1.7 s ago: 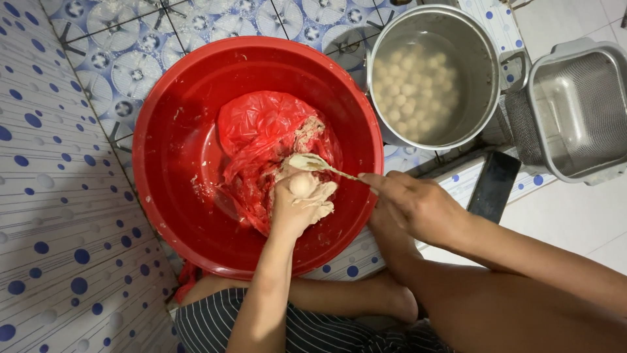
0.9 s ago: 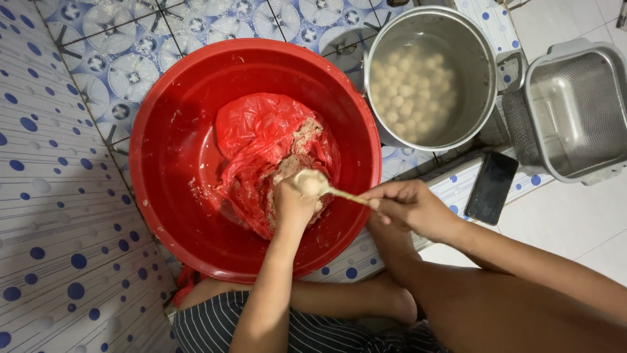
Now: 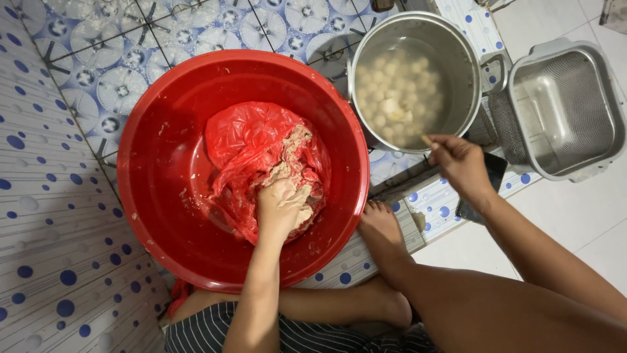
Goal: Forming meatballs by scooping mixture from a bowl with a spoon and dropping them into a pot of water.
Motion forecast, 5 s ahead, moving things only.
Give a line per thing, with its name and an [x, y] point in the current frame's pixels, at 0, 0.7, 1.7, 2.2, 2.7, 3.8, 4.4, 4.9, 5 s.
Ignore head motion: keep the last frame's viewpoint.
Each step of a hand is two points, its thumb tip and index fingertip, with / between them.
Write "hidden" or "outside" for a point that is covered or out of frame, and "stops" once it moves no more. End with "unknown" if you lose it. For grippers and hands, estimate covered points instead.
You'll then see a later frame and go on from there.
metal spoon: [411, 127] [331, 205] [320, 187] [326, 179] [307, 209] [358, 183] stops
handful of meat paste: [292, 197] [289, 197] [282, 192] [271, 192] [280, 192] [275, 182] [273, 189] stops
left hand: [306, 189]/[297, 195] [286, 174]/[276, 176] [260, 163]/[278, 173] [270, 167]/[266, 174] [272, 176]/[270, 176] [300, 179]/[281, 167] [301, 185]/[287, 186] [290, 183]/[282, 177] [293, 185]/[278, 173]
right hand: [435, 148]/[428, 141] [362, 213]/[353, 216] [364, 204]/[346, 186] [376, 194]/[352, 184] [356, 214]/[337, 203] [394, 199]/[382, 193] stops

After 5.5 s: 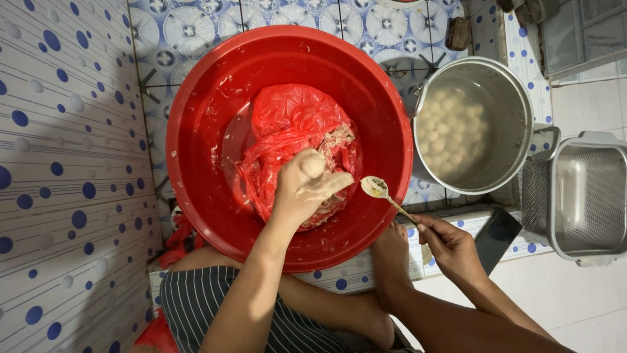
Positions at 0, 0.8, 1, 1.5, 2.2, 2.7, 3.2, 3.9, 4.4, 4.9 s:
metal spoon: [390, 200] [389, 200] [389, 200] [379, 176] [353, 186] [377, 182] [474, 118] [487, 116] [500, 105] [351, 213]
pale meatball: hidden hidden hidden [322, 175] [323, 174] [356, 165] [465, 101] [473, 103] hidden hidden
left hand: [344, 182]/[328, 163] [347, 180]/[315, 185] [332, 171]/[335, 164] [351, 191]/[338, 174] [344, 174]/[337, 174] [333, 178]/[329, 177] [331, 175]/[324, 176] [331, 173]/[324, 179] [328, 164]/[318, 170] [344, 178]/[336, 166]
right hand: [422, 227]/[413, 218] [421, 228]/[412, 218] [420, 227]/[411, 217] [414, 208]/[405, 197] [390, 213]/[376, 201] [413, 208]/[403, 200] [489, 145]/[483, 138] [497, 143]/[491, 132] [493, 142]/[499, 133] [377, 222]/[368, 216]

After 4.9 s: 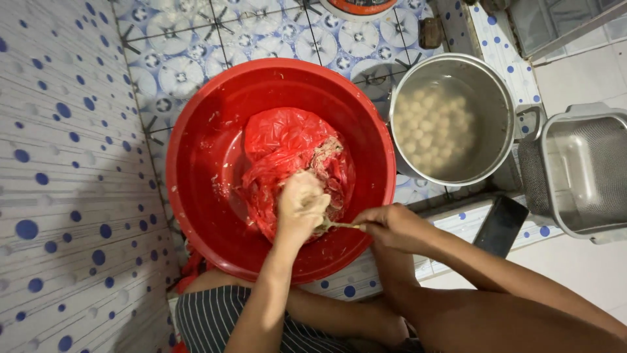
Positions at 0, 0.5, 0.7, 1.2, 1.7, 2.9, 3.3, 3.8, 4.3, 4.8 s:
metal spoon: [340, 225] [376, 211] [417, 202] [439, 181] [452, 175] outside outside [363, 285] [356, 233] [424, 127]
handful of meat paste: [308, 194] [274, 224] [248, 251] [246, 309] [273, 314] outside [367, 333] [323, 258] [308, 215] [308, 211]
pale meatball: hidden hidden hidden hidden hidden hidden [366, 327] [317, 247] [337, 224] [412, 120]
left hand: [325, 193]/[315, 184] [281, 211]/[279, 206] [253, 238]/[251, 236] [248, 293]/[252, 303] [303, 301]/[285, 305] outside [399, 340]/[389, 322] [343, 257]/[329, 241] [320, 221]/[315, 209] [315, 214]/[318, 211]
right hand: [365, 229]/[357, 224] [414, 228]/[398, 220] [456, 225]/[442, 215] [440, 221]/[430, 209] [388, 218]/[382, 204] outside outside [424, 321]/[406, 301] [395, 249]/[380, 245] [440, 147]/[435, 139]

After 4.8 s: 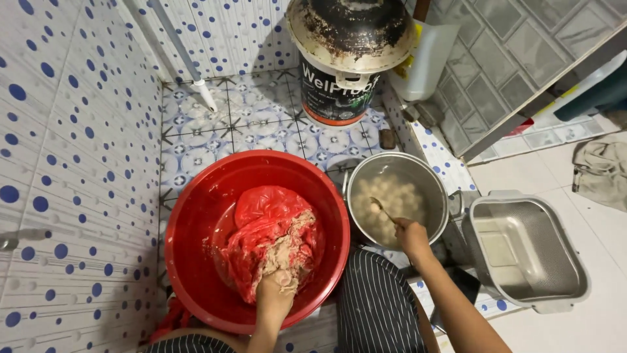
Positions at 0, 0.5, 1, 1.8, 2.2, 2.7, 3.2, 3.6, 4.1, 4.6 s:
metal spoon: [385, 213] [346, 263] [325, 322] [295, 326] [314, 273] [316, 265] stops
handful of meat paste: [284, 281] [287, 273] [292, 305] [271, 302] [248, 299] [259, 285] [261, 298] [259, 292] [263, 301] [261, 304]
left hand: [290, 284]/[293, 282] [298, 278]/[295, 269] [295, 293]/[303, 298] [269, 294]/[271, 275] [261, 286]/[261, 282] [268, 281]/[265, 282] [275, 299]/[272, 290] [264, 283]/[272, 278] [282, 300]/[274, 298] [279, 296]/[275, 290]
right hand: [399, 229]/[396, 223] [371, 274]/[360, 269] [354, 329]/[339, 326] [333, 337]/[314, 321] [335, 299]/[328, 288] [333, 289]/[326, 280] stops

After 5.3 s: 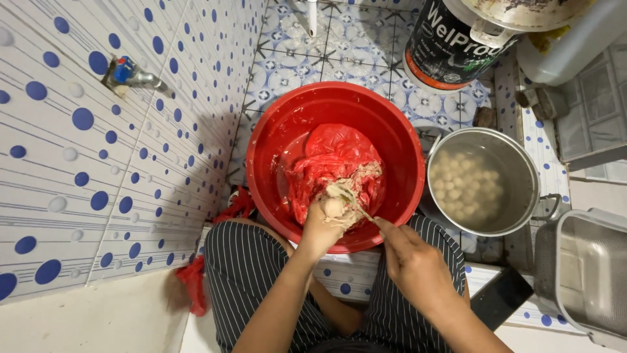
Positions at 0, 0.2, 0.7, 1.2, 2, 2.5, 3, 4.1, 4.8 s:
metal spoon: [358, 207] [358, 215] [361, 228] [435, 197] [472, 182] [425, 196] [418, 195] stops
handful of meat paste: [337, 216] [337, 216] [332, 216] [326, 212] [315, 201] hidden hidden hidden hidden
pale meatball: [334, 207] [335, 207] [344, 214] [425, 182] hidden hidden hidden hidden hidden
left hand: [354, 216]/[350, 205] [349, 217]/[349, 211] [344, 220]/[340, 213] [338, 215]/[336, 211] [328, 201]/[321, 202] [319, 205]/[317, 199] [314, 209]/[311, 209] [306, 175]/[301, 177] [338, 211]/[351, 186]
right hand: [392, 241]/[380, 218] [387, 245]/[376, 225] [383, 252]/[371, 240] [449, 221]/[443, 218] [478, 206]/[475, 200] [433, 222]/[430, 213] [425, 223]/[423, 214] stops

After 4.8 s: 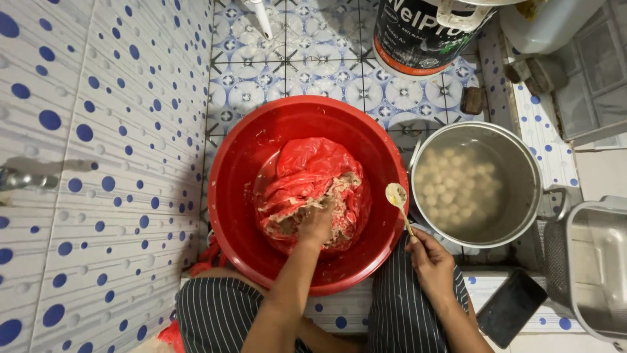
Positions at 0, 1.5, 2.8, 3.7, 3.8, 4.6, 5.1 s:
handful of meat paste: hidden [312, 212] [307, 328] [319, 310] [320, 300] [316, 270] [323, 237]
left hand: [322, 232]/[333, 201] [332, 221]/[311, 191] [321, 303]/[321, 297] [343, 304]/[331, 277] [342, 298]/[328, 274] [333, 271]/[322, 247] [326, 232]/[322, 214]

